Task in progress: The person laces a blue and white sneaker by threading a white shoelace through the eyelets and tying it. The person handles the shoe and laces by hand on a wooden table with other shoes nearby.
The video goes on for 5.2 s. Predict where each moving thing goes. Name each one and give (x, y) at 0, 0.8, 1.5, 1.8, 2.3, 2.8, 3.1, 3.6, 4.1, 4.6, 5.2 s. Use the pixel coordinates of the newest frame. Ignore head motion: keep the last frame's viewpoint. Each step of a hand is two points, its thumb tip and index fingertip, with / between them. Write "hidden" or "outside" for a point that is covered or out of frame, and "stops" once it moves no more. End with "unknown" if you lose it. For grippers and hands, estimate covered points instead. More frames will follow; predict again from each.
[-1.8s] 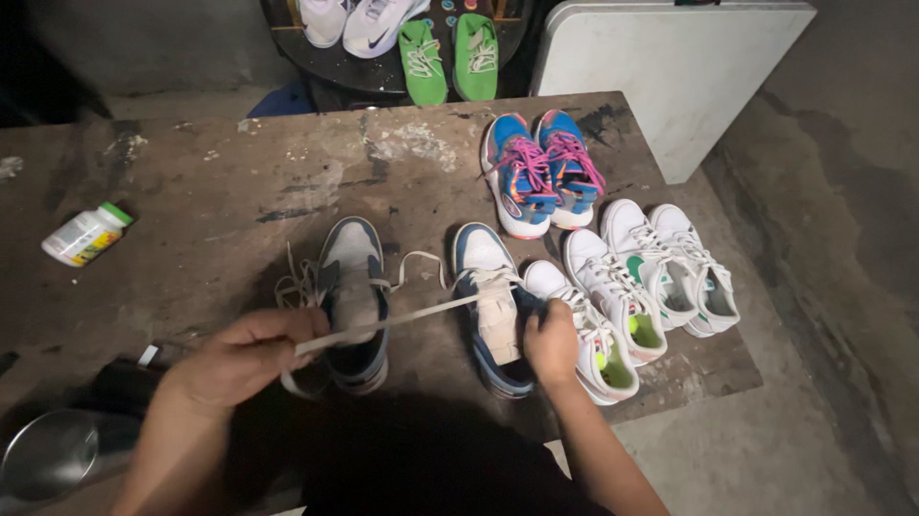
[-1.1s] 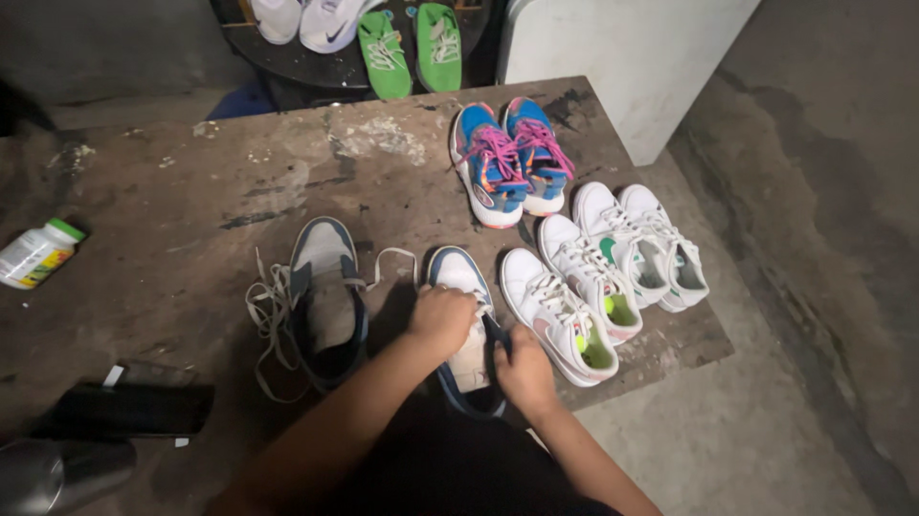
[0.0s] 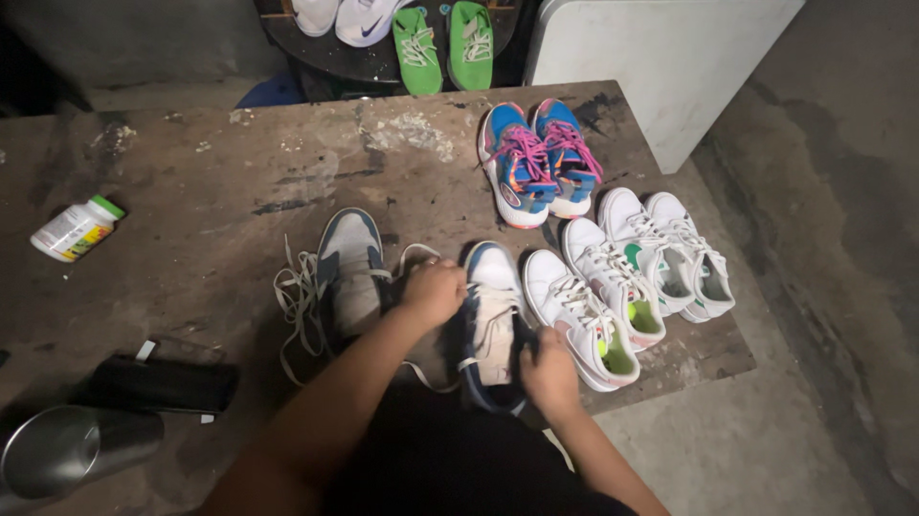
white shoelace: (467, 291) (462, 264) (374, 226) (464, 245) (459, 272) (463, 276) stops
left hand: (463, 291)/(460, 289) (446, 231)/(447, 224) (223, 154)/(210, 130) (407, 231)/(415, 227) (437, 244)/(434, 228) (481, 280)/(485, 270) (460, 290)/(461, 292) (461, 298)/(459, 300) (457, 294)/(459, 294) (465, 299)/(461, 296) (465, 297)/(465, 292)
right hand: (526, 348)/(539, 335) (520, 344)/(535, 334) (496, 283)/(496, 277) (505, 250)/(525, 233) (492, 298)/(485, 296) (477, 280)/(484, 268) (487, 291)/(485, 291) (476, 311)/(474, 295) stops

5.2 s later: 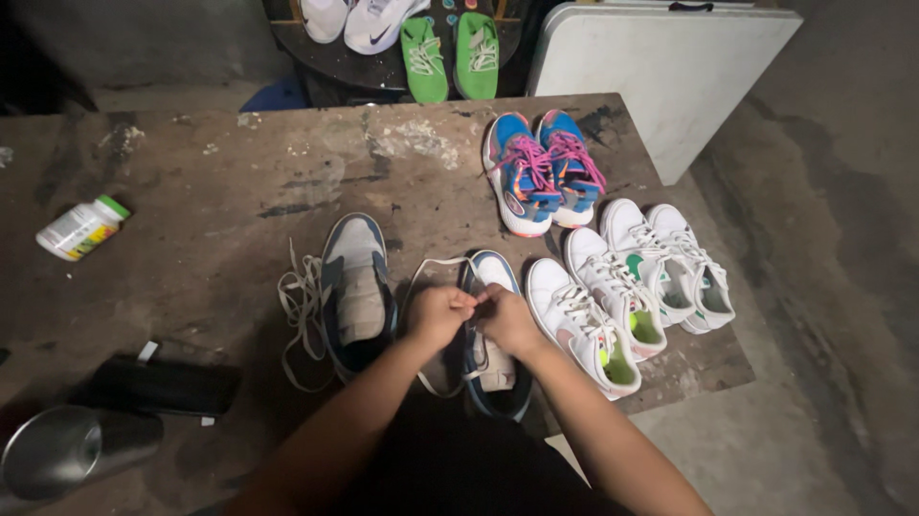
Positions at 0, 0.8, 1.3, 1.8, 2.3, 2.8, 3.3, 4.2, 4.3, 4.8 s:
blue and white sneaker: (497, 335) (500, 329) (500, 333) (495, 329) (516, 338) (513, 337) (503, 333) (493, 333) (488, 332) (484, 333)
white shoelace: (468, 291) (468, 291) (464, 296) (676, 345) (576, 311) (551, 321) (516, 299) (520, 313) (513, 321) (499, 309)
left hand: (472, 306)/(471, 301) (484, 331)/(474, 311) (465, 319)/(460, 320) (461, 321)/(452, 321) (516, 338)/(504, 333) (501, 337)/(507, 325) (485, 318)/(487, 313) (517, 316)/(503, 314) (505, 327)/(494, 312) (492, 338)/(482, 302)
right hand: (479, 320)/(477, 300) (496, 313)/(495, 298) (496, 336)/(496, 329) outside/(906, 410) (650, 317)/(655, 312) (591, 326)/(597, 331) (525, 305)/(525, 292) (532, 328)/(526, 314) (530, 330)/(521, 321) (506, 316)/(506, 309)

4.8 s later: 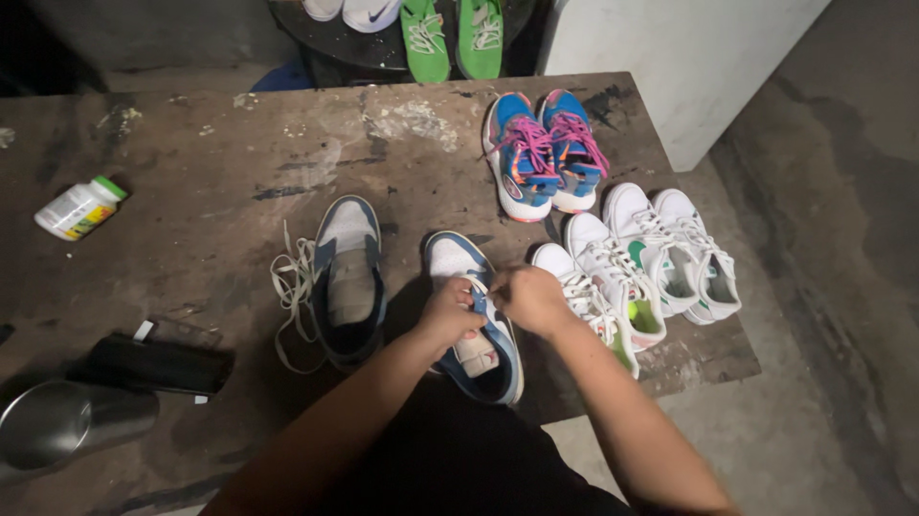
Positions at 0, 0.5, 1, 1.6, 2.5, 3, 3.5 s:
white shoelace: (490, 292) (479, 290) (491, 293) (496, 287) (425, 266) (413, 301) (524, 305)
left hand: (484, 322)/(475, 286) (461, 307)/(451, 284) (453, 315)/(471, 299) (490, 300)/(491, 298) (290, 249)/(294, 236) (360, 326)/(363, 305) (525, 306)/(525, 301)
right hand: (496, 300)/(496, 293) (509, 295)/(505, 291) (513, 308)/(509, 299) (511, 305)/(507, 299) (506, 330)/(521, 316) (476, 328)/(495, 290) (558, 291)/(553, 297)

